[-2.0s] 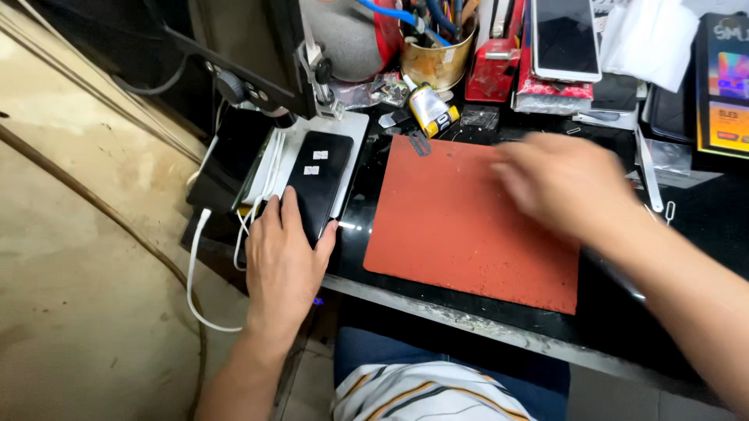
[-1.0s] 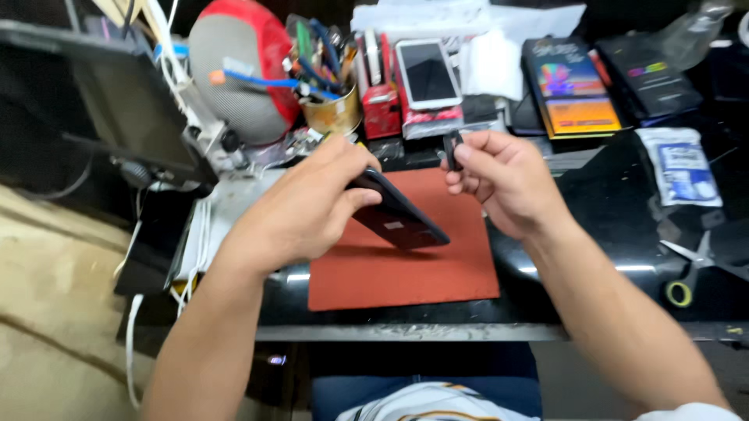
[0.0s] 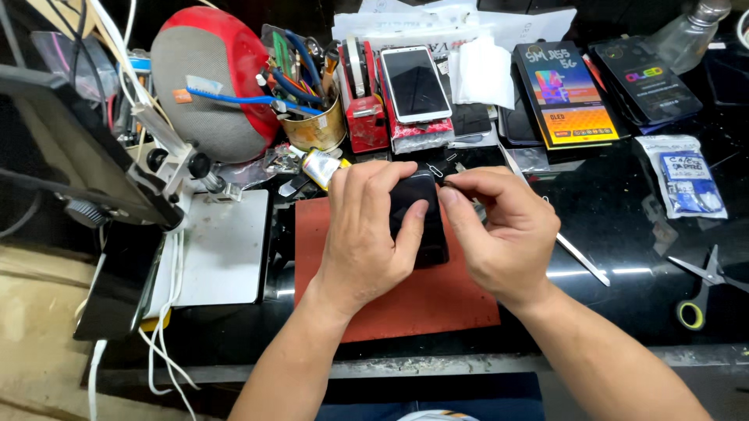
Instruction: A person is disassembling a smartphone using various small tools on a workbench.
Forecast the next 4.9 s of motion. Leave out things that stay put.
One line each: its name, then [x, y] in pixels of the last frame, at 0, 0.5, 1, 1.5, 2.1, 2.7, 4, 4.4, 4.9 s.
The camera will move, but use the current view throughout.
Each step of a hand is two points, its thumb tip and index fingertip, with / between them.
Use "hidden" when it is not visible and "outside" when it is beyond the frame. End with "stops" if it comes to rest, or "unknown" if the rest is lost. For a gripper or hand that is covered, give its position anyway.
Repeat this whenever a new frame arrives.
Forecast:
black smartphone: [418, 220] [419, 218] [420, 210] [415, 218] [420, 223] [425, 233] [416, 244] [413, 246] [416, 257]
small razor blade: [446, 185] [444, 180] [441, 182] [438, 184] [444, 192] [454, 197] [426, 203] [421, 205] hidden
left hand: [423, 201]/[414, 162] [425, 201]/[416, 161] [430, 204]/[423, 166] [425, 204]/[415, 167] [426, 214]/[422, 184] [428, 223]/[427, 191] [390, 228]/[421, 222] [377, 230]/[416, 225] [401, 247]/[411, 222]
right hand: [446, 191]/[452, 178] [445, 184]/[449, 177] [443, 182]/[443, 182] [444, 188]/[447, 181] [454, 195]/[449, 192] [453, 206]/[445, 195] [429, 212]/[418, 204] [427, 213]/[417, 207] [421, 221]/[410, 209]

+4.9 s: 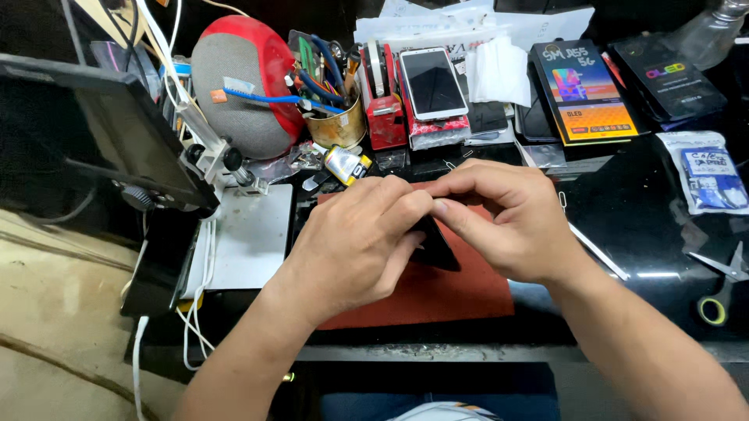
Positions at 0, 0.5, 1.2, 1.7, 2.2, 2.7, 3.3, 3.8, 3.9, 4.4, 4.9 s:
black smartphone: [431, 240] [387, 253] [384, 242] [361, 249] [339, 271] [342, 271] [345, 271] [343, 271] [346, 271] [343, 270] [372, 257]
left hand: [416, 231]/[426, 206] [362, 260]/[348, 259] [368, 251]/[335, 238] [352, 255]/[306, 254] [342, 280]/[312, 280] [346, 282]/[319, 293] [350, 282]/[318, 289] [350, 281]/[312, 288] [351, 280]/[316, 288] [349, 280]/[314, 284] [367, 258]/[340, 248]
right hand: [435, 206]/[426, 195] [440, 220]/[438, 218] [533, 149]/[532, 147] [546, 162]/[546, 159] [291, 181]/[300, 176] [344, 123]/[356, 124] [368, 87]/[382, 75] [356, 108]/[375, 99] [366, 83]/[385, 76] [364, 115]/[376, 112] [412, 123]/[444, 59]

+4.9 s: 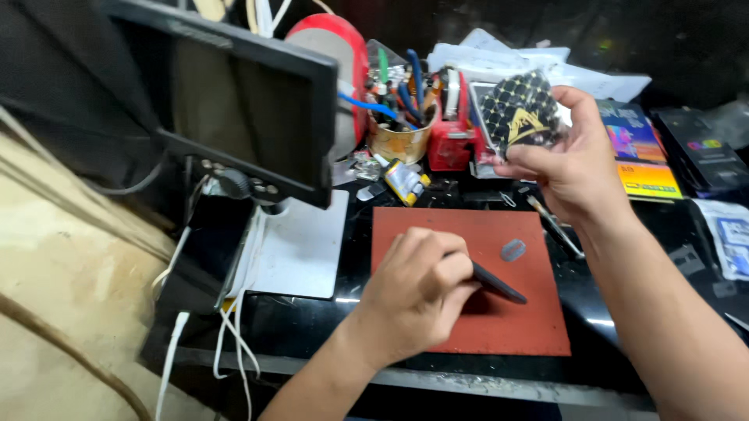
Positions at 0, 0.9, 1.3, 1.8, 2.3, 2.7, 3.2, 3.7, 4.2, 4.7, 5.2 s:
black smartphone: [489, 281] [532, 259] [528, 253] [534, 253] [542, 252] [545, 255] [555, 247] [557, 251] [555, 253] [543, 253] [543, 254]
black and gold patterned card: [520, 115] [630, 181] [619, 195] [580, 203] [588, 207] [599, 211] [611, 207] [617, 211] [612, 213] [593, 212] [589, 218]
left hand: [471, 281]/[465, 267] [514, 257]/[527, 227] [517, 252]/[521, 212] [520, 249]/[529, 206] [518, 250]/[545, 210] [524, 254]/[553, 215] [542, 255]/[564, 205] [548, 255]/[567, 212] [557, 252]/[561, 215] [545, 246]/[539, 210] [544, 249]/[536, 215]
right hand: [508, 153]/[551, 98] [620, 174]/[564, 176] [589, 198]/[565, 195] [555, 208]/[551, 211] [570, 211]/[561, 212] [581, 216]/[573, 217] [591, 214]/[583, 203] [589, 219]/[581, 208] [587, 222]/[581, 218] [569, 223]/[564, 217] [568, 229]/[560, 220]

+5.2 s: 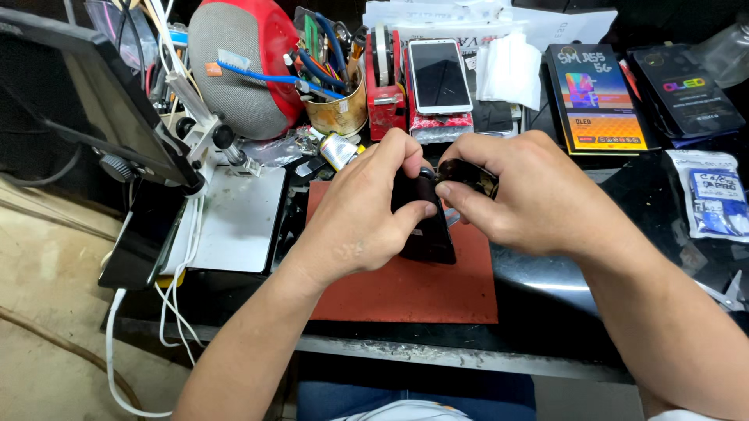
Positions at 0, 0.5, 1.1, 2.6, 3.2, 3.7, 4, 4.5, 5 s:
black smartphone: [423, 218] [423, 219] [425, 219] [419, 226] [419, 227] [410, 224] [405, 225] [429, 221] [425, 214]
black and gold patterned card: [468, 177] [466, 178] [465, 177] [454, 193] [453, 191] [450, 209] [455, 213] [486, 221] [483, 234]
left hand: [429, 212]/[408, 177] [430, 213]/[408, 176] [429, 200]/[429, 173] [421, 208]/[411, 187] [419, 210]/[407, 187] [409, 210]/[399, 190] [411, 196]/[394, 187] [447, 190]/[435, 178] [440, 185]/[424, 169]
right hand: [445, 189]/[442, 180] [446, 191]/[443, 180] [447, 186]/[448, 180] [437, 204]/[437, 192] [436, 198]/[435, 189] [434, 217]/[436, 207] [438, 219]/[428, 201] [464, 226]/[458, 211] [463, 240]/[461, 235]

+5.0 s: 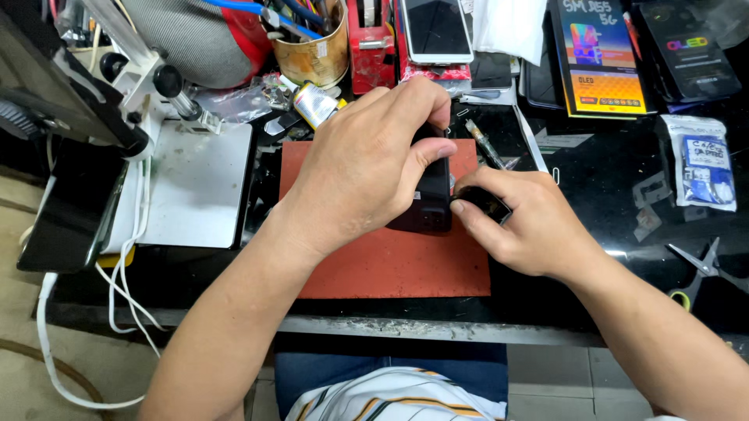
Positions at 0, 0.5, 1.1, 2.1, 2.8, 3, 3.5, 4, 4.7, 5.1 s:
black smartphone: [426, 181] [421, 182] [417, 181] [353, 181] [343, 207] [329, 202] [335, 204] [336, 204] [316, 201] [310, 203]
black and gold patterned card: [482, 202] [478, 209] [475, 214] [463, 210] [444, 207] [444, 211] [445, 217] [444, 219] [443, 220] [437, 223]
left hand: [444, 147]/[428, 127] [440, 146]/[423, 126] [434, 145]/[418, 126] [311, 136]/[287, 134] [278, 190]/[285, 176] [374, 219]/[382, 198] [380, 220]/[396, 210] [382, 222]/[403, 211] [389, 221]/[410, 210] [390, 225]/[408, 212]
right hand: [460, 209]/[457, 203] [457, 214]/[455, 207] [456, 218]/[456, 210] [439, 213]/[441, 207] [421, 211]/[423, 201] [423, 212]/[423, 208] [423, 215]/[422, 210] [424, 215]/[421, 211] [423, 219]/[416, 211] [420, 224]/[412, 212]

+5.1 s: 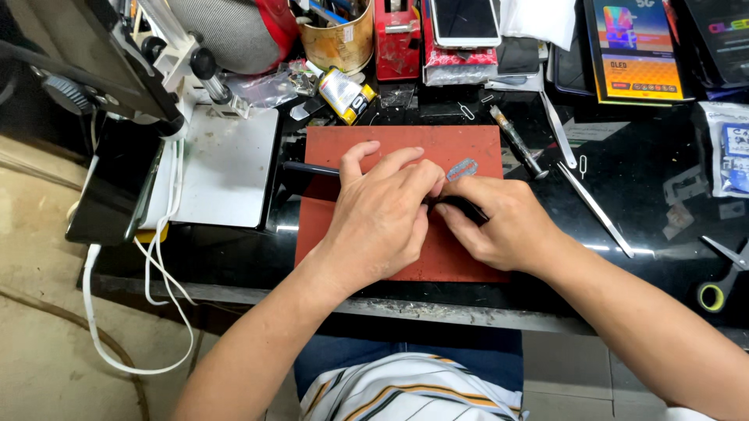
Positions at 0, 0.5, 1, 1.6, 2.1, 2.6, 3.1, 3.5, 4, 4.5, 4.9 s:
black smartphone: [337, 184] [337, 178] [365, 177] [365, 178] [364, 180] [363, 179] [361, 178] [409, 148] [407, 144] [412, 155] [413, 164]
black and gold patterned card: [461, 208] [456, 210] [462, 189] [464, 193] [461, 201] [457, 205] [449, 207] [476, 168] [483, 116] [482, 135] [475, 142]
left hand: [415, 208]/[433, 194] [415, 208]/[433, 195] [412, 230]/[428, 160] [424, 227]/[424, 142] [424, 229]/[424, 146] [422, 228]/[425, 145] [422, 223]/[421, 142] [446, 184]/[406, 85] [408, 132]/[380, 88] [413, 149]/[428, 128] [408, 151]/[429, 132]
right hand: [444, 209]/[436, 196] [443, 211]/[436, 199] [439, 198]/[445, 204] [435, 186]/[444, 209] [432, 196]/[442, 218] [430, 205]/[441, 226] [424, 215]/[439, 233] [450, 179]/[450, 180] [461, 123]/[470, 116] [453, 140]/[451, 133] [449, 141]/[444, 136]

